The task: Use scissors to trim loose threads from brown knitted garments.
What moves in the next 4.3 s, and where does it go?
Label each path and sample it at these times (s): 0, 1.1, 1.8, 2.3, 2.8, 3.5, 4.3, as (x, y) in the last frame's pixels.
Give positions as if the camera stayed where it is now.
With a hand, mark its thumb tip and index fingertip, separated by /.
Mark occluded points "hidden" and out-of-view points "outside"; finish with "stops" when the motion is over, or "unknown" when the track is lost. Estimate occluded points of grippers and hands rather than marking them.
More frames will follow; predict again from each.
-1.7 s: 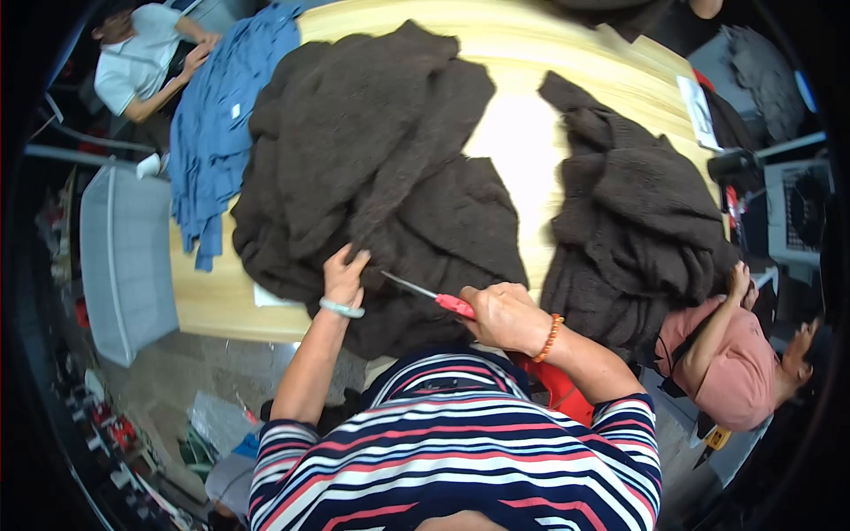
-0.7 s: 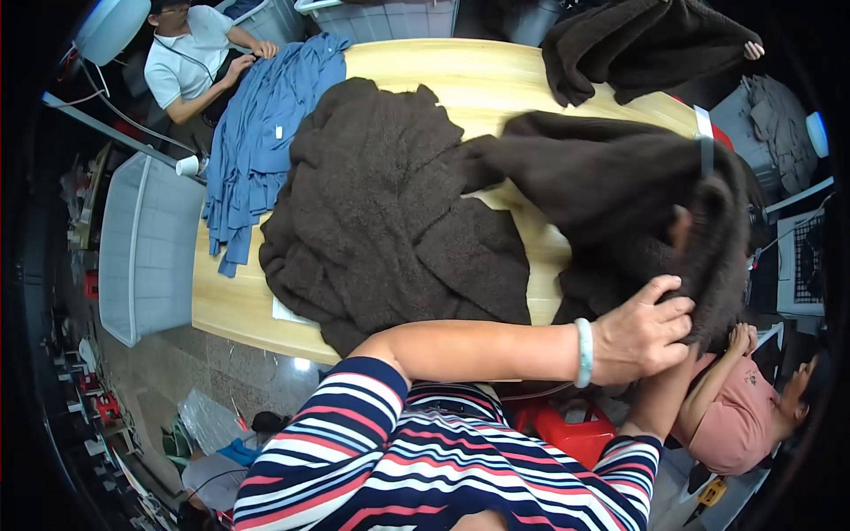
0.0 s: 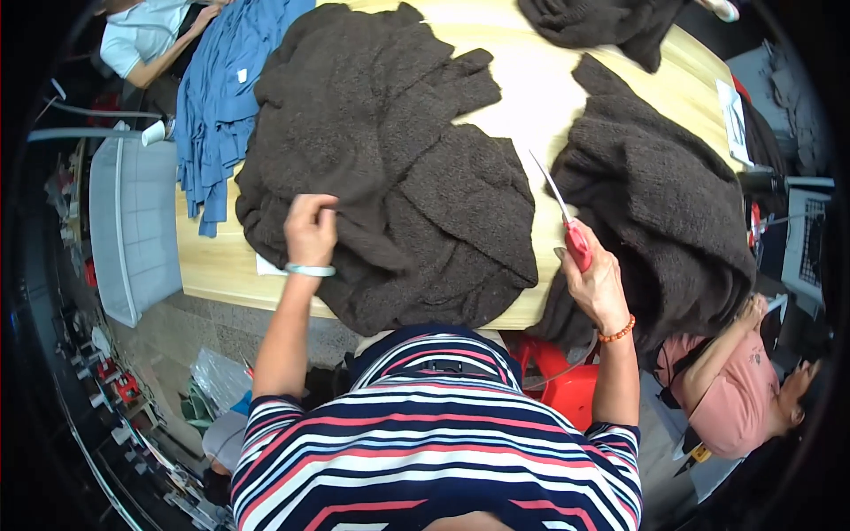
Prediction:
red-handled scissors: (570, 226) (487, 181) (353, 77) (447, 50) (507, 102) (519, 274) (542, 256)
brown knitted cardigan: (352, 153) (350, 162) (320, 150) (364, 108) (377, 108) (401, 136) (393, 137)
left hand: (324, 208)/(329, 201) (349, 233)/(312, 219) (397, 271)/(384, 235) (409, 231)/(395, 197) (433, 185)/(419, 167) (449, 189)/(440, 196) (469, 230)/(462, 209)
right hand: (565, 251)/(572, 222) (486, 213)/(489, 182) (358, 111)/(378, 105) (438, 83)/(460, 94) (500, 127)/(521, 127) (520, 300)/(534, 295) (539, 282)/(552, 280)

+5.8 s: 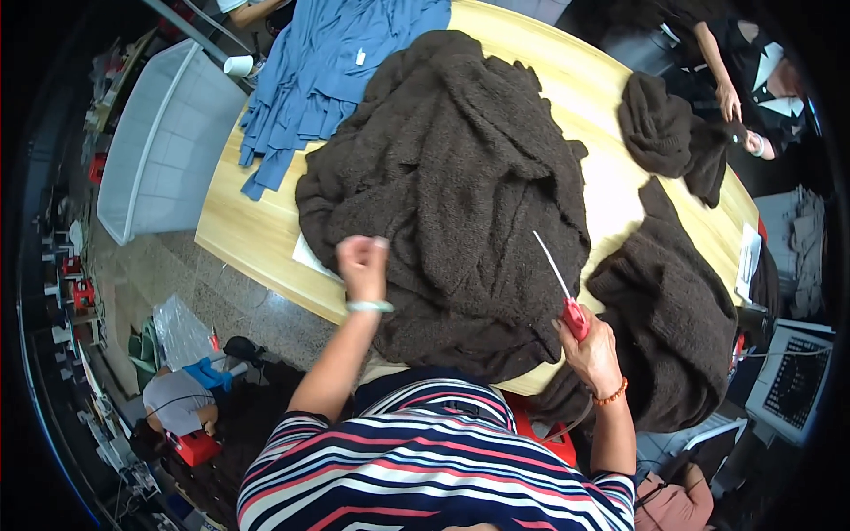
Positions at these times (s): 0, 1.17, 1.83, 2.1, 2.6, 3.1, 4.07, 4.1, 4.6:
red-handled scissors: (568, 301) (569, 308) (528, 297) (520, 332) (543, 325) (536, 300) (536, 291) (537, 290) (531, 318)
brown knitted cardigan: (465, 192) (513, 209) (495, 210) (495, 210) (500, 210) (498, 204) (499, 206) stops
left hand: (379, 240)/(365, 240) (524, 263)/(536, 230) (478, 266)/(489, 246) (479, 266)/(491, 251) (497, 221)/(489, 190) (501, 225)/(505, 205) (501, 242)/(512, 218) (500, 243)/(511, 219) (484, 283)/(501, 246)
right hand: (562, 324)/(570, 320) (562, 327)/(571, 327) (530, 320)/(542, 319) (523, 357)/(534, 352) (538, 347)/(549, 347) (538, 323)/(548, 326) (536, 313)/(549, 314) (535, 313)/(548, 314) (533, 342)/(544, 341)

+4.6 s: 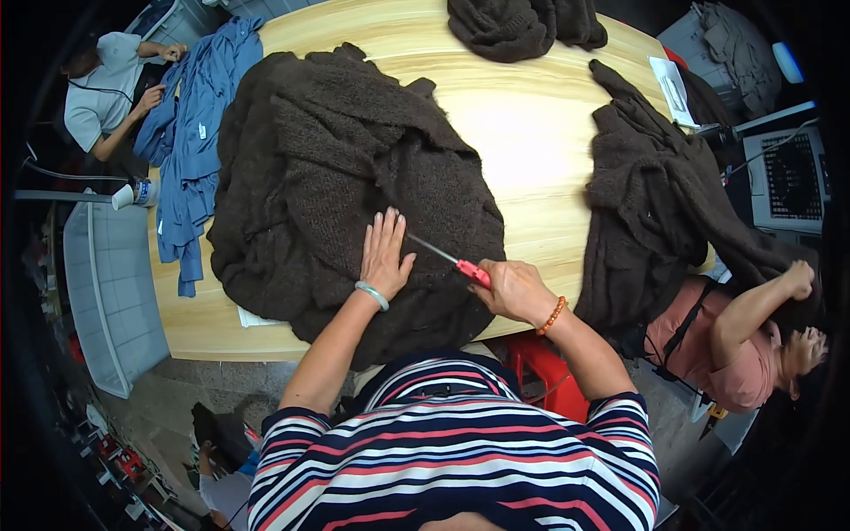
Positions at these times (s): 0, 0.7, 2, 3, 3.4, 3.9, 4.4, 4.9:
red-handled scissors: (458, 264) (470, 288) (468, 266) (453, 322) (455, 313) (421, 259) (627, 220) (501, 194)
brown knitted cardigan: (381, 186) (382, 191) (388, 185) (388, 197) (387, 194) (457, 152) (595, 172) (595, 172)
brown knitted cardigan: hidden hidden hidden hidden hidden (279, 211) (279, 211) (252, 204)
left hand: (409, 255)/(401, 214) (404, 281)/(406, 259) (386, 199)/(376, 163) (388, 295)/(383, 264) (357, 285)/(313, 263) (563, 284)/(548, 265) (386, 237)/(364, 208) (361, 284)/(360, 269)
right hand: (472, 286)/(486, 279) (480, 312)/(493, 302) (474, 289)/(487, 282) (473, 339)/(482, 328) (473, 330)/(483, 318) (441, 284)/(435, 241) (613, 239)/(619, 222) (503, 219)/(502, 192)

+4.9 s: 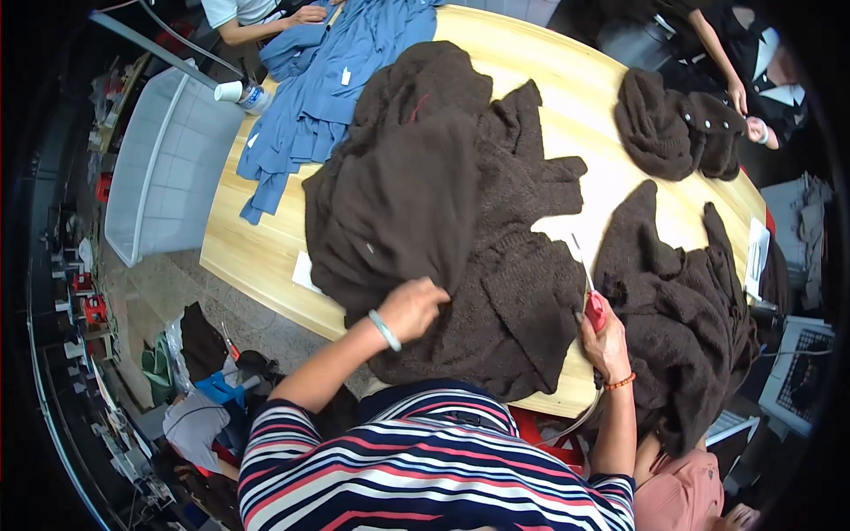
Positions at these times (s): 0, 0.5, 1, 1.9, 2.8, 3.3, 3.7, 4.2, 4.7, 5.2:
red-handled scissors: (592, 295) (476, 190) (570, 180) (553, 359) (531, 356) (491, 375) (493, 372) (481, 362) (491, 351) (509, 339)
brown knitted cardigan: (405, 206) (391, 206) (407, 195) (505, 243) (507, 261) (489, 258) (472, 260) (469, 268) (474, 267) (476, 261)
left hand: (437, 308)/(443, 295) (364, 273)/(356, 248) (309, 271)/(306, 257) (524, 272)/(539, 247) (445, 342)/(464, 321) (436, 325)/(439, 318) (412, 333)/(415, 317) (433, 311)/(438, 296) (444, 296)/(446, 279) (472, 279)/(472, 272)
right hand: (584, 316)/(593, 292) (461, 227)/(491, 186) (556, 202)/(566, 193) (552, 385)/(562, 378) (532, 379)/(544, 374) (503, 396)/(515, 387) (506, 393)/(515, 383) (496, 384)/(506, 375) (500, 374)/(511, 367) (516, 362)/(528, 358)

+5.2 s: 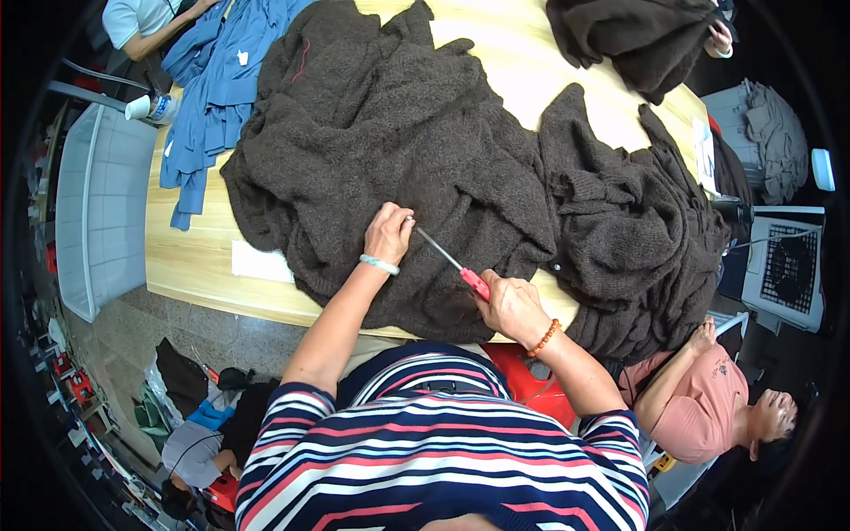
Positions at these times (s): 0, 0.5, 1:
left hand: (411, 221)/(409, 213) (386, 268)/(386, 245) (364, 243)/(362, 239)

